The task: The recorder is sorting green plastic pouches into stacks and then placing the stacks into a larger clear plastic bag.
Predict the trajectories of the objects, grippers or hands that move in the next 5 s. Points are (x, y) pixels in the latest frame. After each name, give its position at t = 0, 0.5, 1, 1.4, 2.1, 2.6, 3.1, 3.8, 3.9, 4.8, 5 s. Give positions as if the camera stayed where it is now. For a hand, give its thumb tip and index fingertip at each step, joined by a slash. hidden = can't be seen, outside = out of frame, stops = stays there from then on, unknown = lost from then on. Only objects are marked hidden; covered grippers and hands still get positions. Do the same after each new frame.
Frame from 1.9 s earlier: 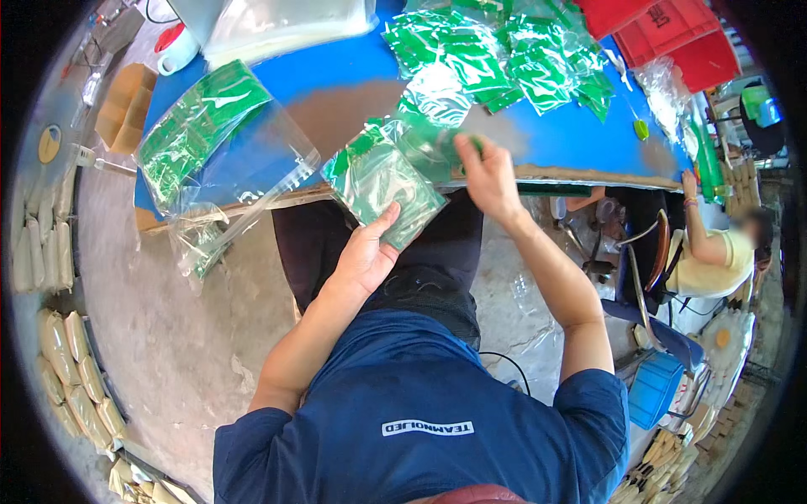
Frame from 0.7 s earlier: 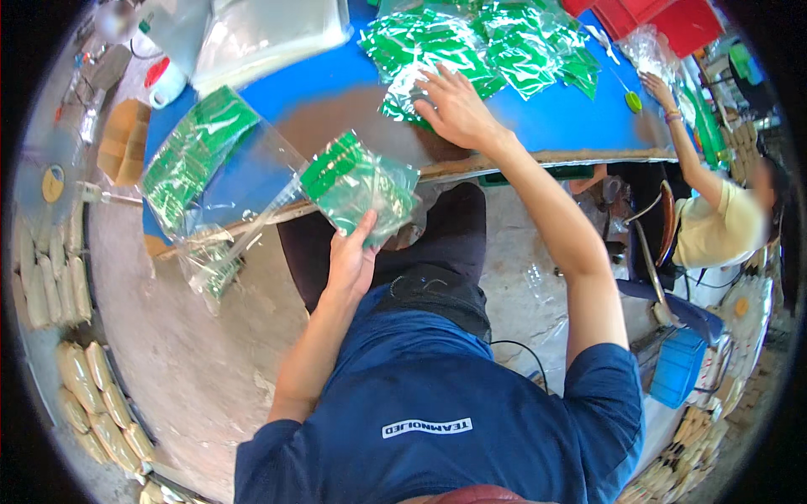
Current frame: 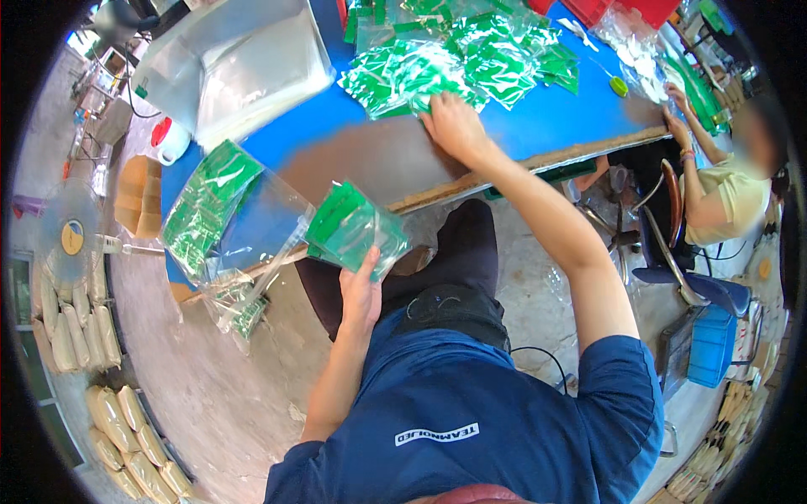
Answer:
stack of green and clear pouches: (357, 232) (358, 226) (339, 241) (350, 233) (353, 232) (355, 227) (338, 249) (353, 148) (343, 143) (351, 129) (347, 126)
green and clear pouch: hidden (430, 117) (373, 166) hidden hidden hidden hidden hidden hidden hidden hidden
small bunch of green pouches: hidden hidden (412, 124) (400, 149) (395, 106) (335, 155) (377, 181) hidden hidden hidden hidden
left hand: (376, 249)/(368, 232) (370, 249)/(364, 228) (351, 268)/(363, 235) (356, 262)/(353, 244) (359, 261)/(356, 240) (316, 250)/(348, 227) (339, 277)/(345, 248) (366, 171)/(324, 129) (367, 172)/(320, 129) (561, 475)/(597, 457) (540, 472)/(563, 464)
right hand: (422, 118)/(436, 108) (426, 116)/(432, 101) (404, 209)/(392, 175) (410, 131)/(419, 111) (413, 98)/(414, 102) (371, 164)/(376, 147) (407, 226)/(394, 181) (370, 173)/(376, 125) (365, 166)/(375, 117) (365, 165)/(376, 124) (360, 164)/(374, 125)

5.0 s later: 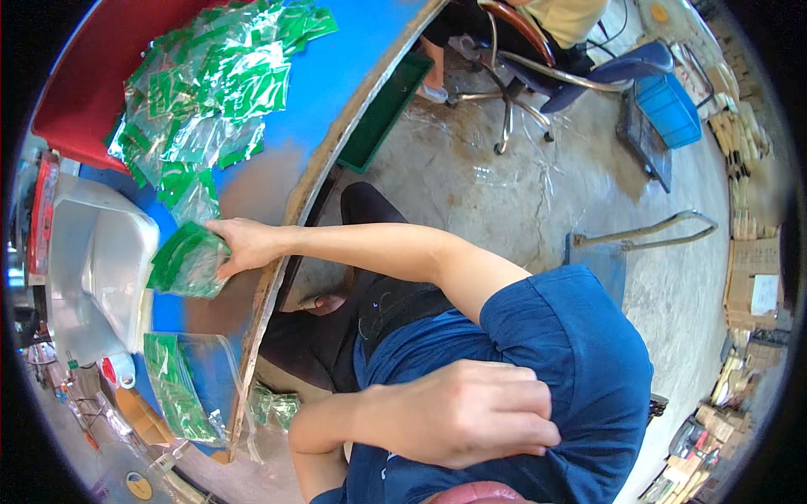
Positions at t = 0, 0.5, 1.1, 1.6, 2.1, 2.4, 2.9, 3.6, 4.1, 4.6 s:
stack of green and clear pouches: (189, 261) (189, 263) (203, 266) (227, 253) (231, 297) (258, 330) (261, 337) (275, 327) (272, 330) (285, 325)
green and clear pouch: hidden hidden hidden hidden hidden hidden hidden hidden (247, 210) (230, 188)
left hand: (529, 448)/(552, 428) (581, 356)/(595, 324) (569, 453)/(566, 440) (251, 265)/(201, 259) (273, 306)/(239, 297) (272, 348)/(270, 328) (283, 359)/(275, 336) (300, 356)/(287, 325) (298, 353)/(284, 328) (314, 356)/(298, 323)
right hand: (222, 277)/(206, 238) (222, 281)/(203, 242) (227, 275)/(203, 235) (256, 262)/(226, 220) (265, 312)/(225, 279) (199, 245)/(184, 214) (245, 252)/(205, 220) (217, 191)/(204, 158) (246, 223)/(230, 182) (273, 193)/(236, 187)

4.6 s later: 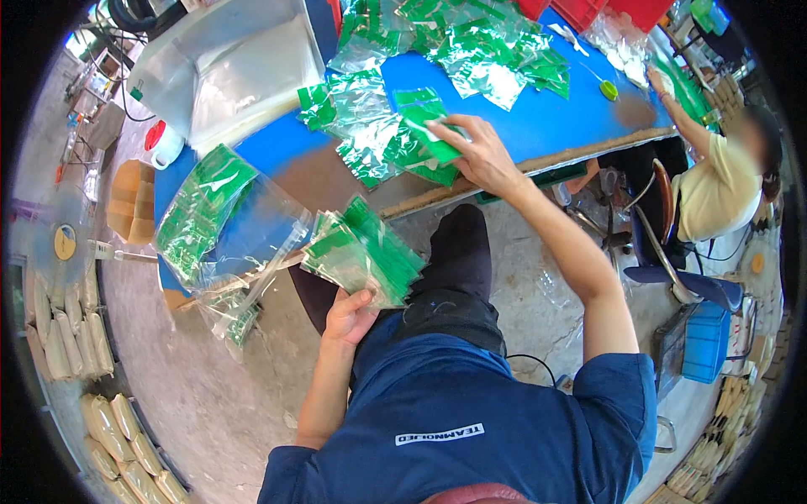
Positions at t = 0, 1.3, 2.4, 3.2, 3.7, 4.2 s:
stack of green and clear pouches: (362, 253) (352, 253) (335, 245) (346, 249) stops
small bunch of green pouches: (327, 105) (327, 105) (327, 105) (340, 116) (401, 135) hidden
left hand: (366, 297)/(369, 262) (351, 281)/(351, 257) (331, 279)/(338, 253) (345, 287)/(342, 259) (328, 301)/(343, 264) (324, 304)/(337, 268)
right hand: (450, 159)/(435, 127) (372, 191)/(372, 164) (365, 205)/(348, 209) (333, 135)/(346, 98) (422, 142)/(410, 140) (355, 81)/(366, 58)

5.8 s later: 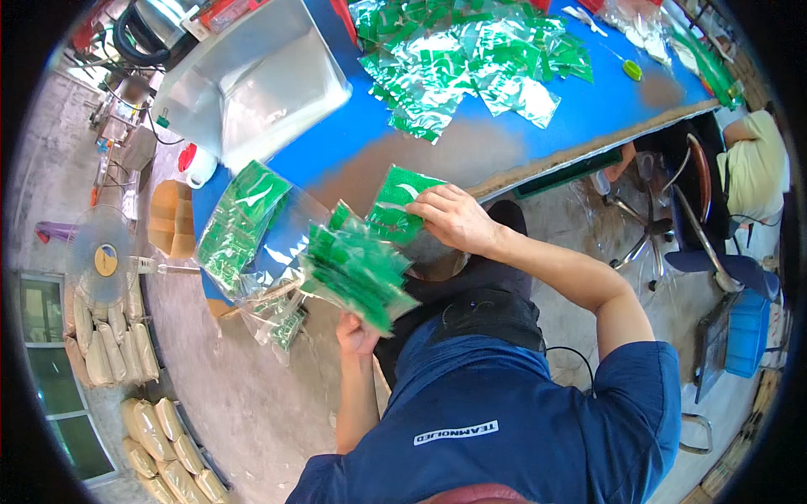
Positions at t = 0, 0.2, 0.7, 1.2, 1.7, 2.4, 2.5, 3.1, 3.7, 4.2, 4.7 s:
stack of green and clear pouches: (357, 270) (368, 248) (362, 264) (391, 238) (390, 239) (380, 220) (353, 189) (368, 156) (386, 165) (377, 160) (393, 165)
green and clear pouch: (403, 204) (382, 204) hidden hidden hidden hidden hidden hidden hidden hidden hidden
green and clear pouch: (421, 116) (421, 116) (411, 163) hidden hidden hidden hidden hidden hidden hidden hidden
green and clear pouch: (530, 101) (530, 101) (530, 101) (544, 102) (453, 155) hidden hidden hidden hidden hidden hidden
left hand: (356, 319)/(357, 281) (359, 298)/(370, 266) (354, 307)/(366, 284) (378, 283)/(383, 260) (380, 277)/(388, 254) (384, 265)/(377, 232) (378, 241)/(358, 204) (387, 175)/(326, 126) (401, 187)/(337, 130) (401, 197)/(332, 145) (407, 201)/(368, 162)
right hand: (415, 235)/(413, 200) (405, 212)/(406, 210) (381, 196)/(393, 165) (508, 105)/(515, 91) (429, 211)/(419, 192) (421, 168)/(419, 144) (405, 208)/(402, 123) (386, 186)/(392, 123) (399, 200)/(398, 127) (400, 202)/(399, 133) (410, 210)/(397, 150)

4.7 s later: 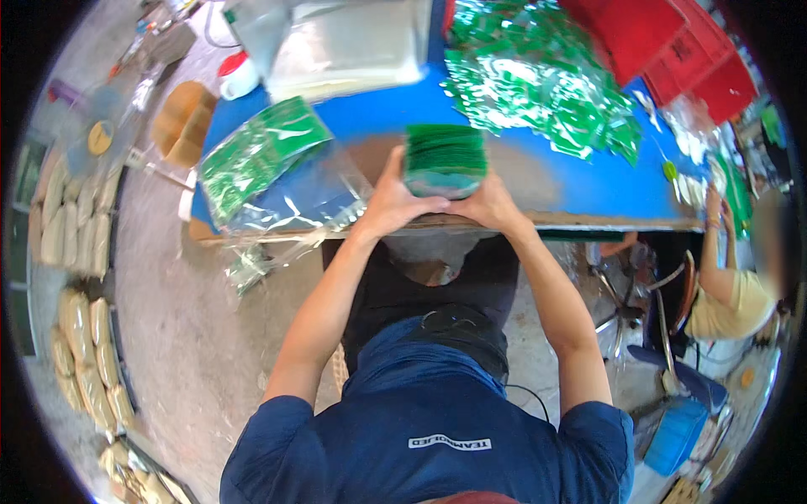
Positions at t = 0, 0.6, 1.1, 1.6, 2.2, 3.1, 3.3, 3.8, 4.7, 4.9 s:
stack of green and clear pouches: (445, 161) (474, 143) (469, 163) (472, 205) (434, 232) (356, 211) (352, 208) (366, 177) (379, 187) hidden
large clear plastic bag of green pouches: (280, 170) (280, 170) (280, 170) (280, 170) (280, 170) (292, 168) (325, 183) (335, 183) (386, 183) (391, 184)
left hand: (445, 201)/(422, 147) (457, 193)/(436, 146) (446, 197)/(427, 144) (432, 182)/(414, 157) (405, 199)/(370, 171) (330, 158)/(326, 151) (368, 156)/(364, 148) (389, 129)/(384, 127) (334, 160)/(330, 158) (326, 169)/(310, 153)
right hand: (440, 210)/(453, 148) (459, 167)/(468, 140) (473, 192)/(508, 130) (457, 195)/(463, 169) (416, 237)/(423, 192) (349, 183)/(342, 178) (344, 166)/(329, 166) (409, 145)/(349, 141) (357, 147)/(335, 161) (410, 175)/(406, 200)

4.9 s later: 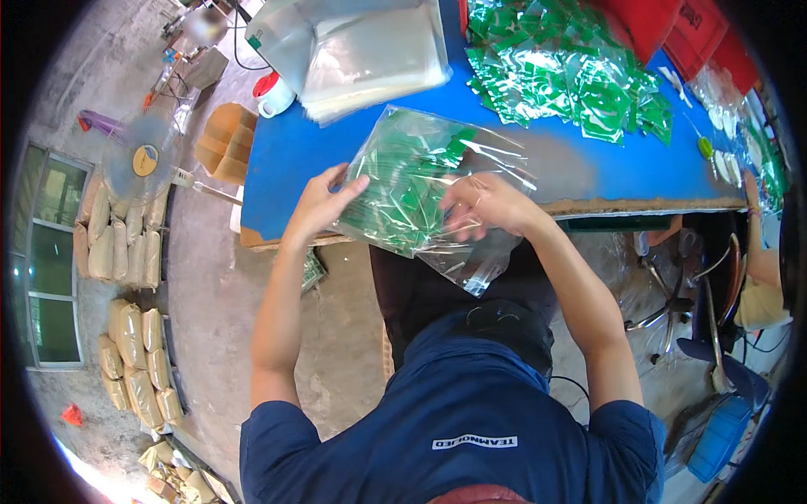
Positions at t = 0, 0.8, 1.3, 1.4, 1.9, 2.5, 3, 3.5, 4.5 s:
large clear plastic bag of green pouches: (429, 186) (440, 185) (436, 190) (439, 189) (445, 191) (442, 194) (440, 197) (441, 185) (440, 184)
left hand: (365, 176)/(349, 163) (381, 158)/(377, 143) (374, 162)/(374, 144) (380, 159)/(377, 140) (384, 169)/(385, 145) (386, 169)/(386, 147) (382, 166)/(380, 141) (401, 145)/(393, 116) (370, 171)/(368, 135)
right hand: (441, 175)/(442, 199) (450, 196)/(456, 192) (468, 137)/(462, 161) (473, 135)/(466, 162) (466, 149)/(460, 166) (470, 153)/(470, 172) (477, 133)/(471, 146) (470, 141)/(466, 140) (488, 197)/(484, 186)

